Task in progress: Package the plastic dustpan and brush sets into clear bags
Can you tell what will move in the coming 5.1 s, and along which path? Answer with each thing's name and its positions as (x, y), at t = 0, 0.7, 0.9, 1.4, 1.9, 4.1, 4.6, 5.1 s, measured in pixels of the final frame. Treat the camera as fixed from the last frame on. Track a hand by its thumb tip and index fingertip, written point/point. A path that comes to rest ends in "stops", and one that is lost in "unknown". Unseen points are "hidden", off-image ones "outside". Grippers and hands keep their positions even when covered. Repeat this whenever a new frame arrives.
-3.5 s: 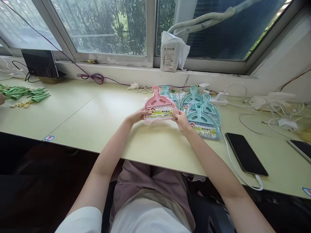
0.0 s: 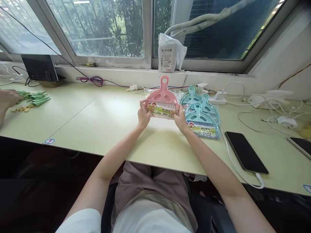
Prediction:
left hand: (153, 107)/(148, 101) (145, 105)/(146, 100) (144, 104)/(145, 100) (152, 106)/(147, 102) (159, 112)/(148, 102) (145, 107)/(145, 102) (146, 107)/(145, 102) (158, 108)/(147, 103)

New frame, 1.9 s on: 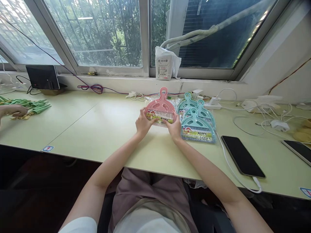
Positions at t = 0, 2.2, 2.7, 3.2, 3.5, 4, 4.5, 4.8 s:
left hand: (157, 118)/(146, 109) (143, 113)/(143, 108) (144, 113)/(144, 109) (156, 114)/(145, 109) (157, 117)/(146, 109) (155, 116)/(146, 109) (147, 114)/(145, 109) (144, 113)/(143, 109)
right hand: (163, 119)/(172, 113) (169, 114)/(169, 107) unknown

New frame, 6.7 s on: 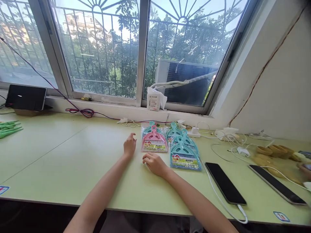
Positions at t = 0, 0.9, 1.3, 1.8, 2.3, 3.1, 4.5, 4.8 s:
pink plastic dustpan: (155, 141) (155, 141) (155, 142) (150, 145) (146, 149) (149, 144) (147, 142) (145, 141)
pink hand brush: (155, 138) (155, 138) (154, 140) (151, 143) (146, 144) (149, 140) (147, 139) (144, 138)
clear plastic bag: (155, 142) (155, 142) (155, 143) (150, 146) (146, 149) (149, 144) (147, 143) (145, 142)
colorful paper label card: (155, 147) (155, 147) (157, 148) (146, 151) (143, 156) (148, 152) (148, 150) (147, 146)
left hand: (135, 139)/(136, 135) (143, 140)/(142, 142) (146, 143)/(142, 146) (141, 145)/(145, 145) (141, 141)/(145, 145) (143, 141)/(147, 138) (142, 140)/(145, 137) unknown
right hand: (146, 161)/(144, 164) (146, 161)/(144, 164) (148, 157)/(142, 155) (149, 156)/(142, 150) (146, 162)/(137, 161) (144, 162)/(140, 153) (146, 158)/(143, 160) (146, 157)/(143, 159)

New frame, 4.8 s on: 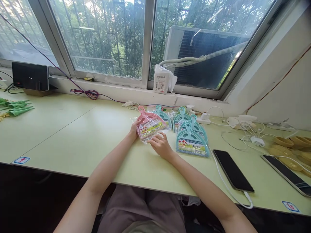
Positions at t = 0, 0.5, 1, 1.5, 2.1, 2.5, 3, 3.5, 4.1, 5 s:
pink plastic dustpan: (150, 125) (150, 122) (153, 125) (154, 127) (149, 131) (145, 137) (147, 135) (156, 131) (142, 120) (163, 131)
pink hand brush: (149, 122) (149, 120) (152, 122) (152, 123) (147, 129) (144, 134) (146, 133) (154, 131) (141, 120) (163, 132)
clear plastic bag: (150, 126) (150, 124) (153, 126) (153, 126) (144, 125) (125, 118) (119, 122) stops
colorful paper label card: (152, 130) (152, 128) (156, 131) (156, 134) (153, 138) (151, 140) (154, 136) (166, 128) (153, 142) (159, 150)
right hand: (151, 141)/(148, 143) (153, 136)/(152, 139) (160, 133)/(160, 136) (159, 132)/(160, 135) (157, 134)/(159, 137) (155, 135)/(157, 139) (159, 134)/(159, 137) (169, 127)/(168, 134) (157, 138)/(160, 130) (158, 136)/(159, 135)

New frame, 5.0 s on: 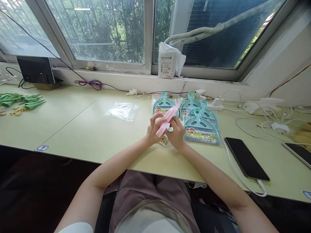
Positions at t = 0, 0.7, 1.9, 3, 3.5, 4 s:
pink plastic dustpan: (168, 119) (165, 116) (141, 133) stops
pink hand brush: (169, 120) (166, 117) (161, 135) (164, 132) (164, 132) (161, 133)
left hand: (166, 130)/(166, 119) (160, 127)/(162, 119) (148, 117)/(146, 120) (136, 104)/(136, 111) (132, 102)/(134, 108) (146, 118)/(143, 117)
right hand: (164, 124)/(164, 123) (161, 126)/(162, 124) (161, 128)/(165, 130) (171, 118)/(169, 120) (175, 116)/(173, 117) (162, 126)/(163, 126)

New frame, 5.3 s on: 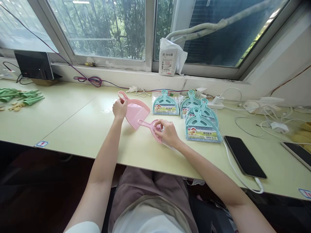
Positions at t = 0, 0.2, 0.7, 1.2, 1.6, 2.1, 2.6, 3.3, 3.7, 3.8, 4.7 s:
pink plastic dustpan: (136, 113) (140, 113) (155, 115) (159, 131) (161, 131) (161, 130) (160, 130) (162, 129) (162, 127) (162, 127) (159, 107)
pink hand brush: (157, 131) (163, 126) (168, 118) (162, 131) (157, 131) (158, 131) (158, 130) (159, 130) (159, 126) (160, 127) (158, 108)
left hand: (127, 101)/(127, 103) (133, 100)/(133, 101) (144, 102)/(145, 103) (148, 117)/(144, 109) (147, 116)/(148, 110) (150, 123)/(155, 123) (144, 121)/(151, 123) (145, 121)/(148, 124) (143, 123)/(147, 126) (143, 123)/(148, 126) (156, 109)/(156, 104)
right hand: (156, 129)/(155, 128) (163, 120)/(162, 122) (169, 115)/(169, 117) (160, 121)/(161, 123) (153, 123)/(154, 124) (153, 124)/(152, 123) (153, 124)/(153, 124) (154, 125)/(153, 125) (154, 123)/(152, 125) (154, 124)/(152, 126) (163, 108)/(162, 106)

